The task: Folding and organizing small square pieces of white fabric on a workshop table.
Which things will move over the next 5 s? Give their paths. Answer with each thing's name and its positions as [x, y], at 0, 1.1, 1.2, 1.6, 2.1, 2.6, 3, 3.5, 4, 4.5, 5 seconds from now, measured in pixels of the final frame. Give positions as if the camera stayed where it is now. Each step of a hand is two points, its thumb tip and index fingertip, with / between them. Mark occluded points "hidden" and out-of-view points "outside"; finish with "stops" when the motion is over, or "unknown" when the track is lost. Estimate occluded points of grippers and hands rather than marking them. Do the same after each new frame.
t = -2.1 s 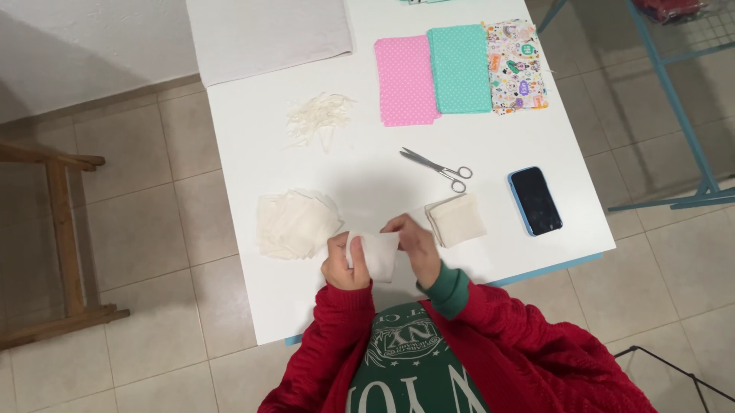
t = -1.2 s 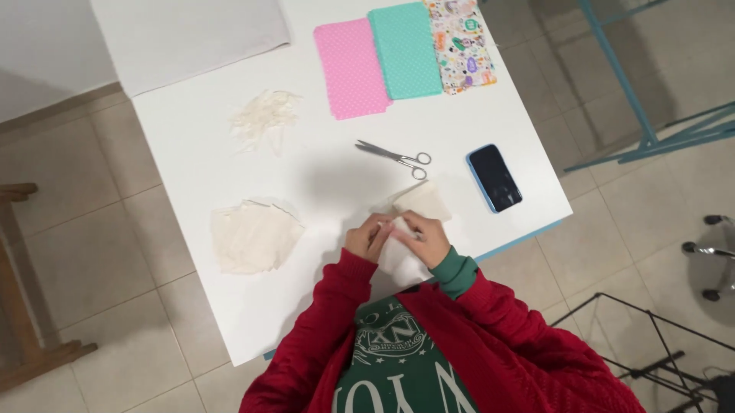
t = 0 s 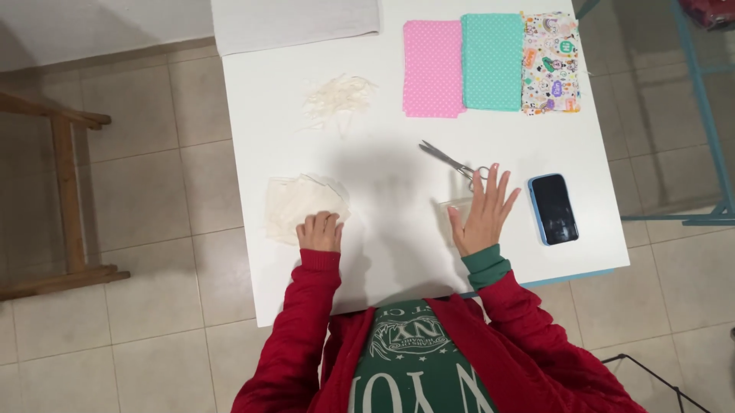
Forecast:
white fabric square: hidden [303, 228] [315, 225] [348, 223] [353, 246] [365, 241] [368, 242] [371, 245] [368, 247] [356, 244] [370, 248]
left hand: [344, 224]/[338, 219] [295, 239]/[273, 225] [314, 237]/[291, 222] [350, 231]/[338, 219] [361, 233]/[337, 250] [363, 237]/[360, 238] [352, 246]/[362, 241] [357, 256]/[376, 261] [351, 264]/[371, 254] [321, 238]/[333, 256] [331, 238]/[353, 239]
right hand: [444, 208]/[472, 172] [339, 263]/[338, 262] [346, 239]/[352, 226] [352, 227]/[357, 219] [350, 257]/[354, 257] [375, 228]/[364, 223] [377, 227]/[368, 225] [372, 218]/[366, 231] [370, 245]/[369, 231] [383, 238]/[371, 251] [402, 241]/[374, 252]

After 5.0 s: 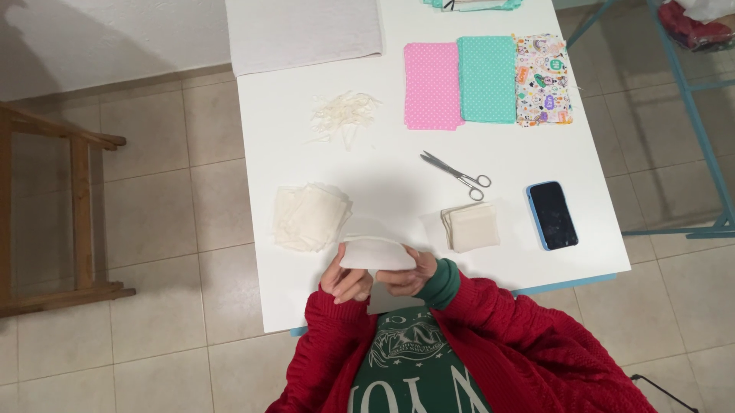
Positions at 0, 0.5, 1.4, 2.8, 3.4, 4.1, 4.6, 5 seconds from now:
white fabric square: [376, 254] [365, 250] [370, 263] [378, 258] [382, 253] [413, 254] [417, 246] [418, 235]
left hand: [337, 245]/[359, 245] [371, 250]/[363, 246] [360, 250]/[334, 242] [374, 255]/[373, 248] [365, 250]/[363, 243] [396, 261]/[387, 240] [430, 297]/[429, 258] [432, 279]/[437, 244]
right hand: [406, 246]/[379, 256] [382, 244]/[371, 240] [373, 256]/[377, 247] [373, 264]/[379, 241] [391, 255]/[399, 251] [412, 250]/[420, 249] [458, 237]/[457, 215] [441, 243]/[452, 213]

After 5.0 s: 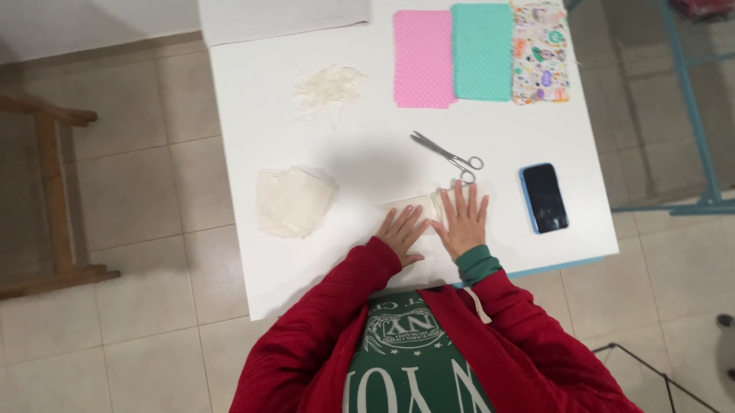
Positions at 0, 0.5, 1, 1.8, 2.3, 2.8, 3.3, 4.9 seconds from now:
white fabric square: hidden hidden [300, 190] [340, 212] [333, 216] [348, 236] [373, 231] [373, 233]
left hand: [421, 256]/[427, 221] [330, 205]/[320, 200] [321, 198]/[322, 196] [351, 206]/[329, 178] [336, 199]/[323, 188] [348, 216]/[342, 206] [369, 247]/[370, 243] [337, 232]/[360, 236]
right hand: [431, 221]/[443, 189] [423, 238]/[431, 207] [362, 213]/[365, 193] [351, 214]/[344, 212] [345, 237]/[338, 237] [347, 250]/[345, 237] [376, 221]/[366, 211] [393, 212]/[399, 233]

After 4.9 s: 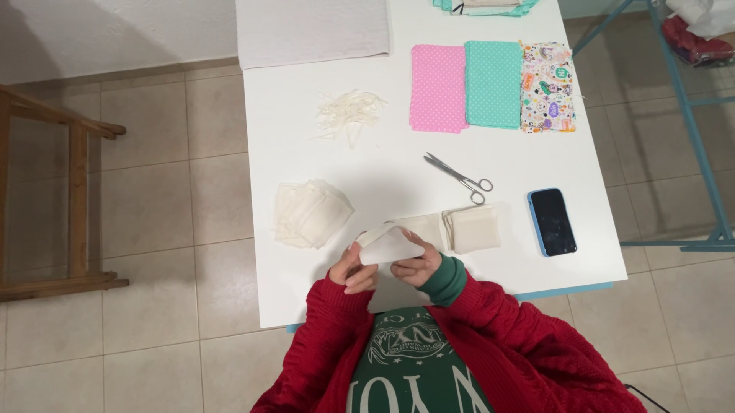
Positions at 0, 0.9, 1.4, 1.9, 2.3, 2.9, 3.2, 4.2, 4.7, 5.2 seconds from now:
white fabric square: [388, 244] [389, 279] [388, 246] [405, 254] [422, 264] [414, 229] [429, 233] stops
white fabric square: hidden hidden hidden hidden hidden hidden [310, 208] [370, 248] [363, 234] [358, 243]
left hand: [354, 241]/[376, 245] [370, 257]/[362, 274] [377, 259]/[368, 257] [384, 258]/[377, 263] [406, 261]/[390, 254] [410, 229]/[401, 220] [323, 213]/[317, 204] [369, 244]/[358, 233] [350, 232]/[348, 227] [351, 221]/[350, 218]
right hand: [407, 227]/[412, 246] [405, 260]/[408, 268] [407, 253]/[416, 252] [418, 255]/[430, 252] [432, 252]/[433, 239] [408, 233]/[415, 223] [399, 241]/[412, 219] [364, 230]/[370, 230] [369, 229]/[376, 226] [362, 256]/[355, 245]

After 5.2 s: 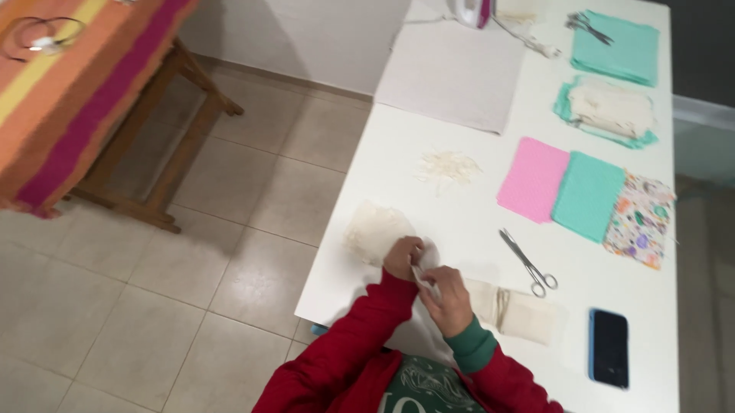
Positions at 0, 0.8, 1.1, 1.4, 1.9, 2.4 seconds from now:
white fabric square: [424, 275] [444, 282] [445, 290] [431, 282] [445, 289] [448, 307]
left hand: [422, 254]/[423, 250] [439, 276]/[442, 277] [427, 295]/[439, 294] [412, 258]/[426, 281] [416, 274]/[435, 274] [430, 288]/[429, 274]
right hand: [425, 287]/[425, 274] [461, 274]/[462, 264] [454, 278]/[453, 266] [450, 287]/[442, 283] [464, 280]/[464, 278] [457, 288]/[454, 283]

